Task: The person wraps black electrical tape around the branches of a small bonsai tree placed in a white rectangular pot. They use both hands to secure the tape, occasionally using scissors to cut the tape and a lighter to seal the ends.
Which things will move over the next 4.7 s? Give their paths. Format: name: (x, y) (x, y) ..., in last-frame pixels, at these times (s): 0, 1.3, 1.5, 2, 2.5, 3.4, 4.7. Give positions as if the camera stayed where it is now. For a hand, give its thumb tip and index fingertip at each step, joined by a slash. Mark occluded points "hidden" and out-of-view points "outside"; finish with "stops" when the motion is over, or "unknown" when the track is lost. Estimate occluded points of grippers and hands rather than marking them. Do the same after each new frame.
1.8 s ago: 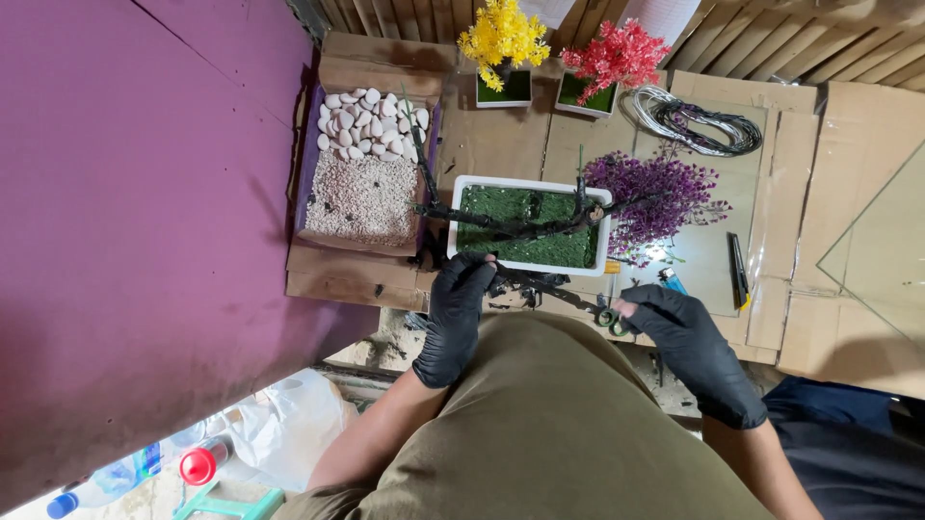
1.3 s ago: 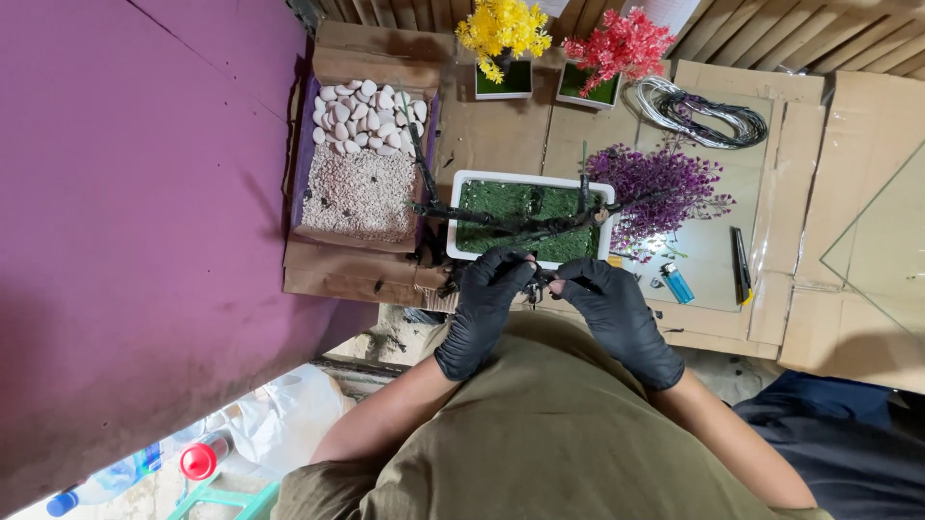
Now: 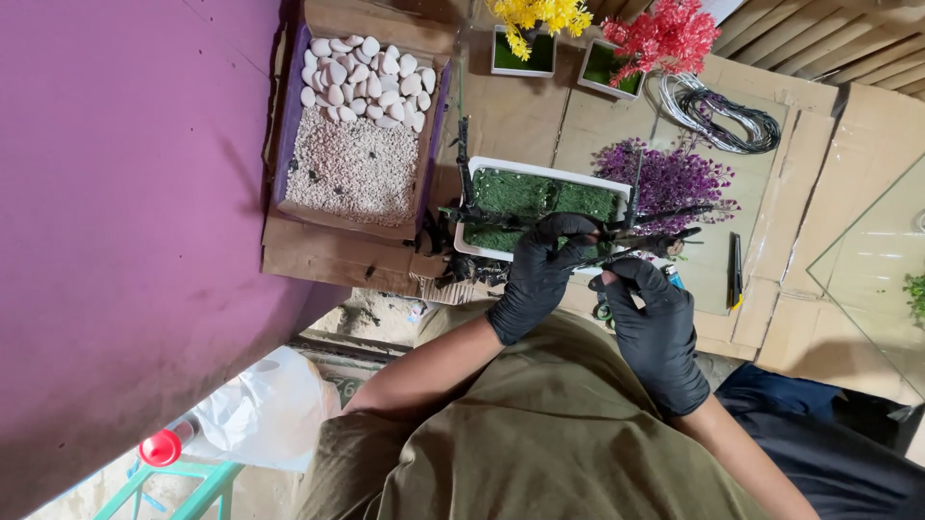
black tape strip: (601, 260) (633, 251) (626, 254) (632, 254) (616, 258) (663, 224) (605, 216)
left hand: (587, 234)/(597, 226) (619, 226)/(618, 223) (605, 228)/(606, 225) (577, 223)/(589, 219) (602, 233)/(599, 223) (622, 226)/(619, 219) (618, 221)/(619, 202)
right hand: (604, 273)/(609, 267) (654, 262)/(656, 261) (642, 276)/(641, 274) (656, 277)/(656, 272) (626, 276)/(634, 269) (692, 236)/(705, 207) (581, 214)/(584, 200)

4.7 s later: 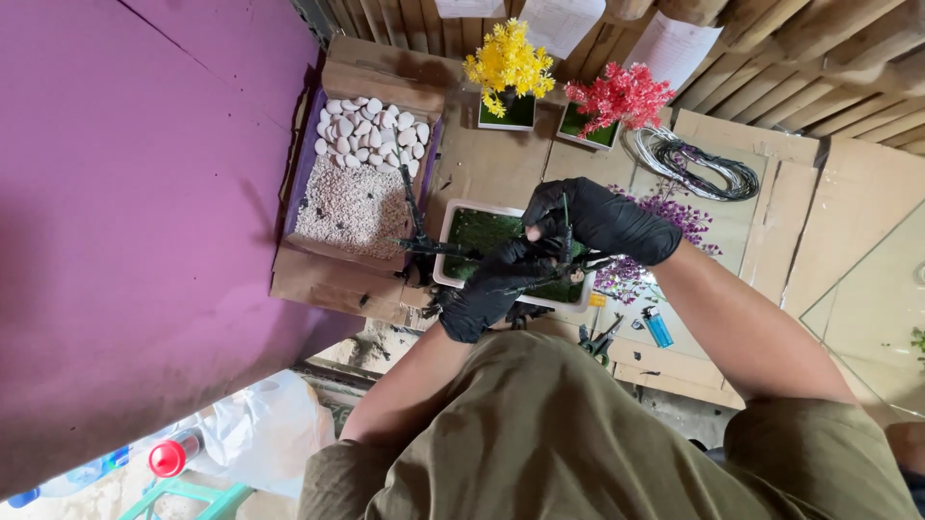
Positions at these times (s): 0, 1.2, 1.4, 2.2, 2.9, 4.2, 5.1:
black tape strip: (546, 247) (554, 270) (551, 266) (550, 276) (555, 281) (558, 283) (582, 297)
left hand: (559, 252)/(562, 235) (526, 261)/(532, 247) (547, 266)/(535, 243) (543, 283)/(531, 267) (560, 303)/(552, 298) (557, 276)/(550, 263) (563, 269)/(555, 262)
right hand: (523, 244)/(527, 232) (563, 276)/(574, 267) (557, 269)/(574, 268) (549, 268)/(566, 270) (547, 275)/(567, 271) (558, 285)/(552, 287) (600, 318)/(609, 307)

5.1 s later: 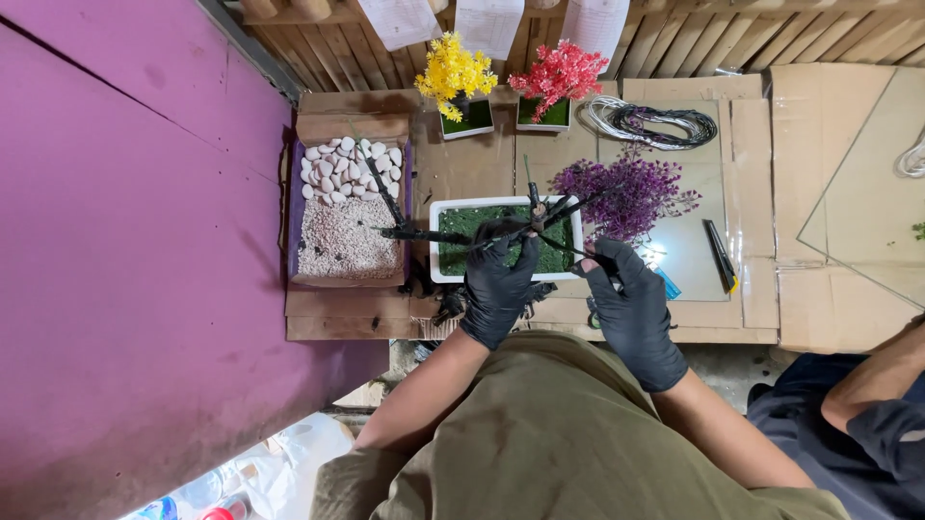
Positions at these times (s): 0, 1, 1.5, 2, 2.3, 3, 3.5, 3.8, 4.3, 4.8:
black tape strip: (561, 247) (566, 253) (575, 240) (575, 206) (567, 200) (526, 193) (519, 203) (521, 220) (524, 207) (526, 208)
left hand: (538, 227)/(528, 222) (541, 227)/(531, 216) (540, 228)/(530, 217) (536, 225)/(532, 215) (537, 227)/(526, 214) (512, 220)/(506, 195) (527, 226)/(508, 194) (510, 221)/(504, 207) (522, 206)/(514, 206) (523, 209)/(512, 184)
right hand: (581, 261)/(587, 249) (592, 276)/(586, 281) (617, 251)/(617, 233) (608, 201)/(614, 193) (599, 160)/(601, 164) (523, 175)/(523, 164) (503, 175)/(500, 182) (515, 173)/(506, 161) (541, 190)/(535, 186) (534, 200)/(529, 204)

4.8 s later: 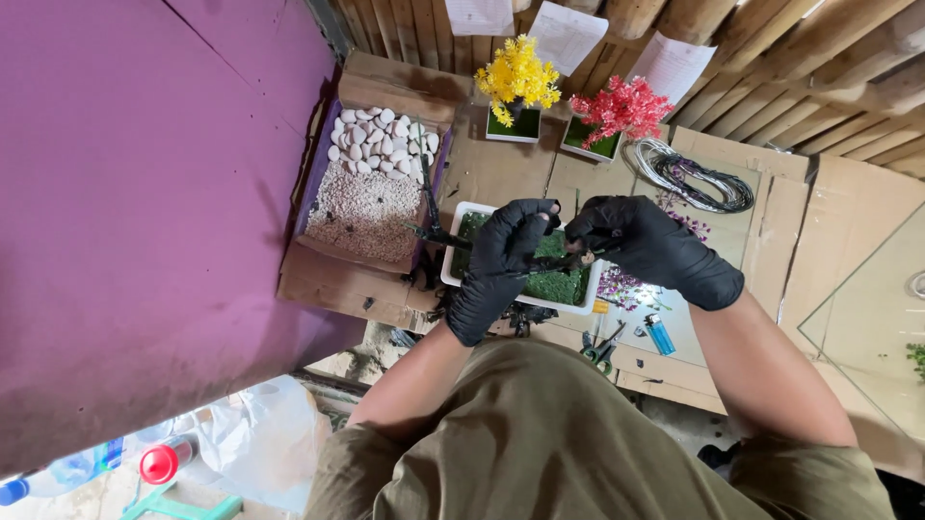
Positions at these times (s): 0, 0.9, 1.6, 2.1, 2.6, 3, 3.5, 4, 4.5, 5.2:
black tape strip: (565, 241) (574, 256) (558, 237) (576, 250) (588, 263) (590, 276) (576, 267) (571, 265) (573, 263) (575, 255)
left hand: (560, 240)/(555, 212) (555, 248)/(562, 246) (553, 242)/(561, 236) (559, 249)/(564, 240) (573, 258)/(572, 253) (573, 266)/(567, 260) (560, 259)/(563, 238) (562, 254)/(574, 237) (570, 263)/(585, 243) (575, 244)/(567, 251)
right hand: (578, 237)/(571, 239) (602, 271)/(590, 251) (563, 222)/(559, 211) (593, 255)/(586, 243) (606, 265)/(600, 256) (610, 276)/(602, 267) (597, 286)/(594, 272) (586, 268)/(589, 251) (578, 283)/(580, 268) (583, 244)/(571, 234)

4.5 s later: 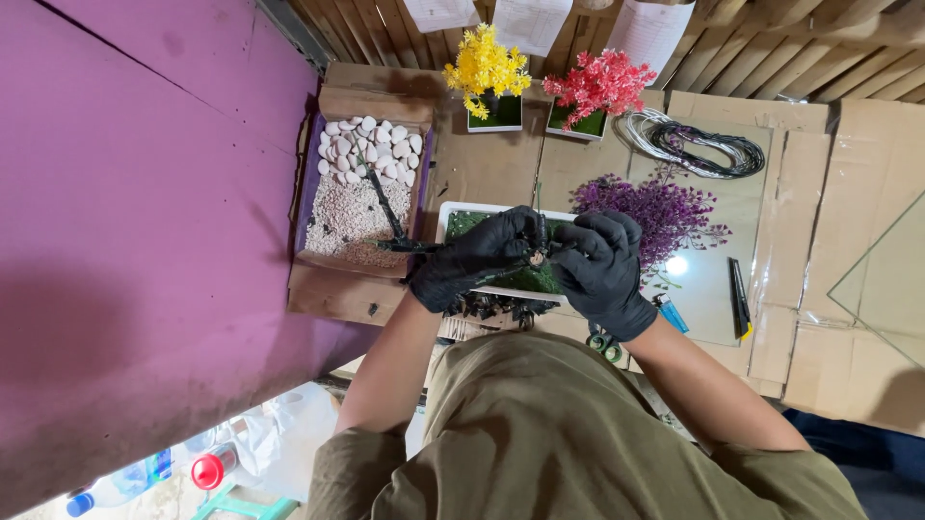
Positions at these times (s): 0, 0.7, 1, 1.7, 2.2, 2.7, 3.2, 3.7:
yellow lighter: hidden (596, 287) (596, 287) (596, 287) (596, 287) (604, 280) (613, 272) (583, 259)
left hand: (537, 250)/(549, 229) (518, 235)/(518, 242) (512, 241)/(519, 222) (532, 242)/(543, 233) (546, 244)/(551, 240) (542, 249)/(547, 243) (540, 242)/(546, 238) (537, 239)/(543, 234)
right hand: (548, 269)/(549, 255) (532, 233)/(521, 224) (520, 245)/(502, 221) (547, 248)/(532, 243) (659, 250)/(663, 247) (590, 290)/(589, 273) (607, 278)/(608, 275) (562, 261)/(566, 265)

